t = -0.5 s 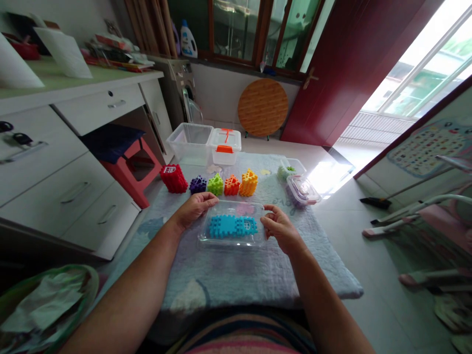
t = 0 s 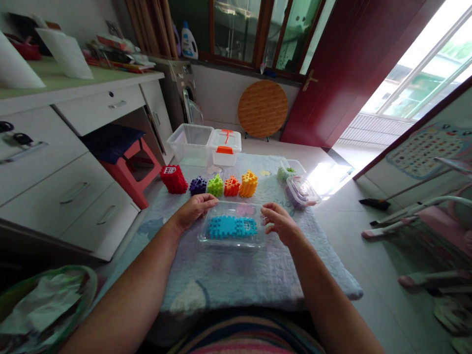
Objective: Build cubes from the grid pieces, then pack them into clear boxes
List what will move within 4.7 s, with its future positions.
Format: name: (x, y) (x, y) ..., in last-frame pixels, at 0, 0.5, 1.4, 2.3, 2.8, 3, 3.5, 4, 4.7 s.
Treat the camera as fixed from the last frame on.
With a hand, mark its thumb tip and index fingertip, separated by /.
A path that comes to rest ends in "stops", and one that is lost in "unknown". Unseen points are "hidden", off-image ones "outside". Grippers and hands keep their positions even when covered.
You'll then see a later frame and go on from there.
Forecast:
clear container with blue pieces: (232, 225) (232, 225) (253, 229) (257, 179) (259, 162) (259, 163) (259, 163) (262, 163) (266, 163)
right hand: (261, 210)/(264, 210) (255, 210)/(257, 208) (280, 228)/(278, 227) unknown

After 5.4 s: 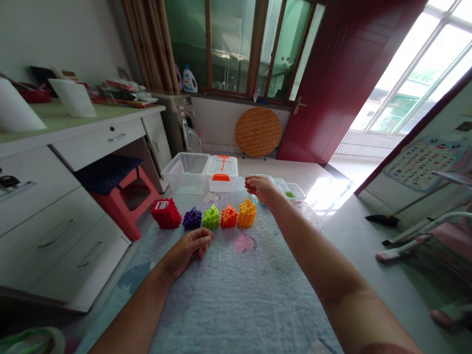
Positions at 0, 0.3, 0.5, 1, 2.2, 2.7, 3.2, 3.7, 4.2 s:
clear storage box with orange latches: (221, 183) (221, 183) (221, 183) (222, 181) (242, 303) (239, 279) (240, 281) (246, 281) (245, 282)
clear lid with orange handle: (222, 165) (222, 165) (222, 165) (222, 164) (241, 289) (239, 268) (241, 271) (246, 270) (246, 274)
left hand: (213, 238)/(212, 239) (206, 232)/(204, 236) (203, 230)/(202, 234) (203, 230)/(203, 233) (199, 236)/(206, 233) (204, 256)/(212, 239) (208, 269)/(206, 239) (206, 252)/(212, 241) (210, 259)/(212, 240)
right hand: (247, 183)/(248, 179) (236, 176)/(240, 175) (233, 173)/(237, 174) (236, 165)/(235, 168) (272, 248)/(266, 239) (270, 234)/(272, 235) (272, 252)/(270, 241) (286, 250)/(274, 247) (274, 256)/(268, 244)

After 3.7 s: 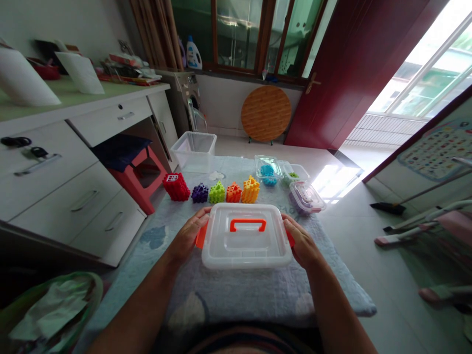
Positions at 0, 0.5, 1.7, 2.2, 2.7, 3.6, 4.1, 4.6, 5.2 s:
clear storage box with orange latches: (246, 243) (246, 244) (234, 241) (246, 245) (250, 245) stops
clear lid with orange handle: (247, 234) (246, 235) (301, 250) (306, 250) (305, 246) stops
left hand: (212, 217)/(217, 210) (215, 223)/(217, 210) (195, 214)/(198, 212) (211, 218)/(217, 216) (208, 211)/(211, 210) (249, 198)/(257, 175) (253, 199)/(259, 183) (251, 197)/(261, 185) (253, 191)/(260, 179)
right hand: (285, 220)/(274, 218) (272, 222)/(268, 213) (313, 244)/(303, 238) (308, 240)/(304, 243) (312, 238)/(304, 238) (309, 234)/(305, 233) (310, 235)/(307, 231) (309, 236)/(306, 235) (307, 236)/(305, 235)

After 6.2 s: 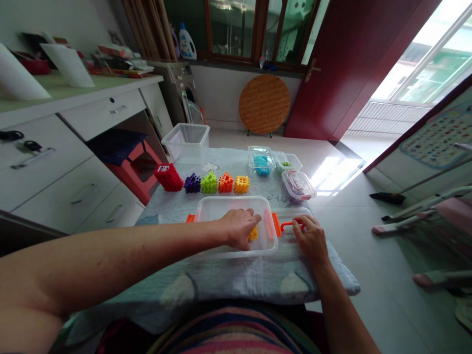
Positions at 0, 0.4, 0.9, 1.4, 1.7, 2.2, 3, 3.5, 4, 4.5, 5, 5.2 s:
stack of yellow grid pieces: (251, 233) (247, 229) (249, 228) (252, 222) stops
stack of yellow grid pieces: (242, 183) (242, 183) (242, 183) (242, 183) (242, 183) (242, 183) (243, 183) (245, 177) (235, 229) (235, 241) (233, 242) (240, 242)
left hand: (249, 249)/(258, 224) (238, 229)/(241, 209) (251, 237)/(250, 237) (246, 232)/(250, 229) (247, 233)/(249, 232) (243, 220)/(246, 214) (238, 194)/(244, 184) (241, 185)/(246, 176) (225, 236)/(234, 224) (227, 251)/(233, 235) (227, 243)/(228, 240) (231, 250)/(232, 246)

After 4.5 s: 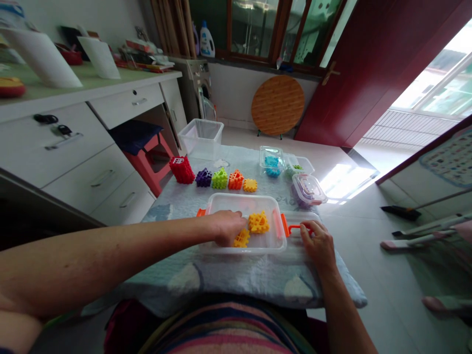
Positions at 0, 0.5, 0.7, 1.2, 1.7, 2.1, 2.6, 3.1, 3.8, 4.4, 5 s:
stack of yellow grid pieces: (241, 238) (240, 239) (246, 240) (255, 241) stops
stack of yellow grid pieces: (250, 186) (250, 186) (250, 186) (250, 186) (250, 186) (250, 186) (250, 186) (253, 187) (261, 174) (241, 228) (238, 225)
left hand: (233, 247)/(240, 232) (234, 239)/(235, 236) (238, 246)/(238, 243) (247, 245)/(256, 242) (245, 250)/(244, 260) (241, 247)/(237, 254) (247, 188)/(255, 183) (244, 192)/(250, 190) (253, 185)/(260, 177) (232, 236)/(240, 224) (230, 229)/(231, 223)

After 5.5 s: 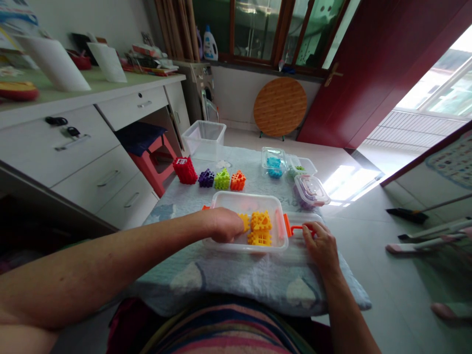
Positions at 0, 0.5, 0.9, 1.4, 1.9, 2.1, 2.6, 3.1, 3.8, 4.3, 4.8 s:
stack of orange grid pieces: (238, 179) (238, 179) (238, 179) (239, 180) (240, 179) (240, 180) (240, 179) (246, 193) (242, 237) stops
left hand: (231, 241)/(232, 244) (232, 239)/(232, 239) (236, 180)/(241, 173) (236, 192)/(248, 162) (235, 186)/(248, 164) (234, 187)/(246, 169) (237, 188)/(240, 179) (235, 199)/(244, 193) (236, 242)/(243, 237) (243, 241)/(244, 247) (243, 236)/(251, 242)

